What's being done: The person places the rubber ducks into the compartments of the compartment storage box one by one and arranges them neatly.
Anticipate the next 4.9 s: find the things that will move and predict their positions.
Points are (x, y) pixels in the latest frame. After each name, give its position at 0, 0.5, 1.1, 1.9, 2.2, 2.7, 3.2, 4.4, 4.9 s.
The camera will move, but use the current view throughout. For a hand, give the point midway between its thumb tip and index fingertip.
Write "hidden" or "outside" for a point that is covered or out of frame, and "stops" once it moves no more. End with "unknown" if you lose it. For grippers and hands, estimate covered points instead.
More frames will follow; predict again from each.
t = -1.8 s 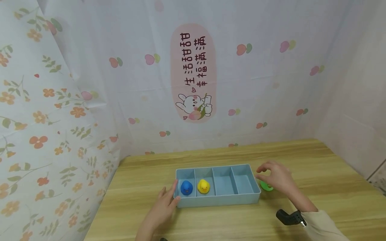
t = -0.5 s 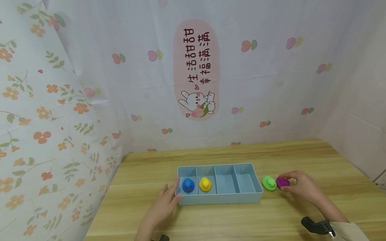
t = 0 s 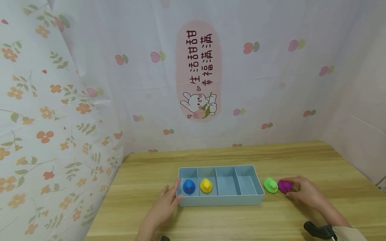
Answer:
purple rubber duck: (285, 186) (285, 186) (284, 180) (275, 174) (272, 174) (262, 173) (252, 174) (230, 178) (226, 182)
right hand: (287, 189) (287, 188) (286, 183) (277, 177) (274, 177) (263, 176) (254, 176) (231, 180) (228, 185)

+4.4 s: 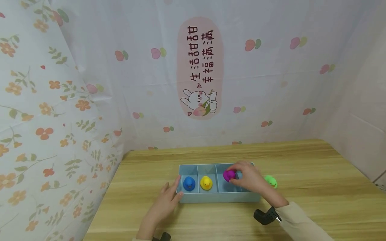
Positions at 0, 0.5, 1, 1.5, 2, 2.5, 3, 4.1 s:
purple rubber duck: (230, 175) (226, 180) (225, 182) stops
right hand: (231, 177) (228, 183) (227, 185) (227, 186) (226, 183) (230, 180) (238, 178) (254, 178)

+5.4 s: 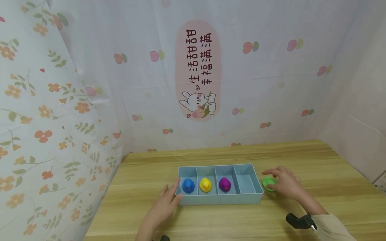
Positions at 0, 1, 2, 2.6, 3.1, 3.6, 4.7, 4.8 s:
green rubber duck: (269, 184) (270, 183) (270, 183) (271, 183) (273, 183) (274, 180) (268, 173) (268, 172)
right hand: (267, 181) (270, 185) (271, 185) (273, 185) (276, 184) (277, 181) (272, 174) (271, 173)

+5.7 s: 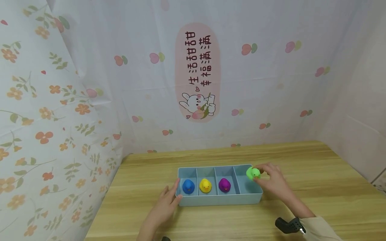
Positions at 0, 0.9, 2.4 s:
green rubber duck: (253, 173) (245, 179) (244, 184)
right hand: (256, 175) (248, 180) (245, 187)

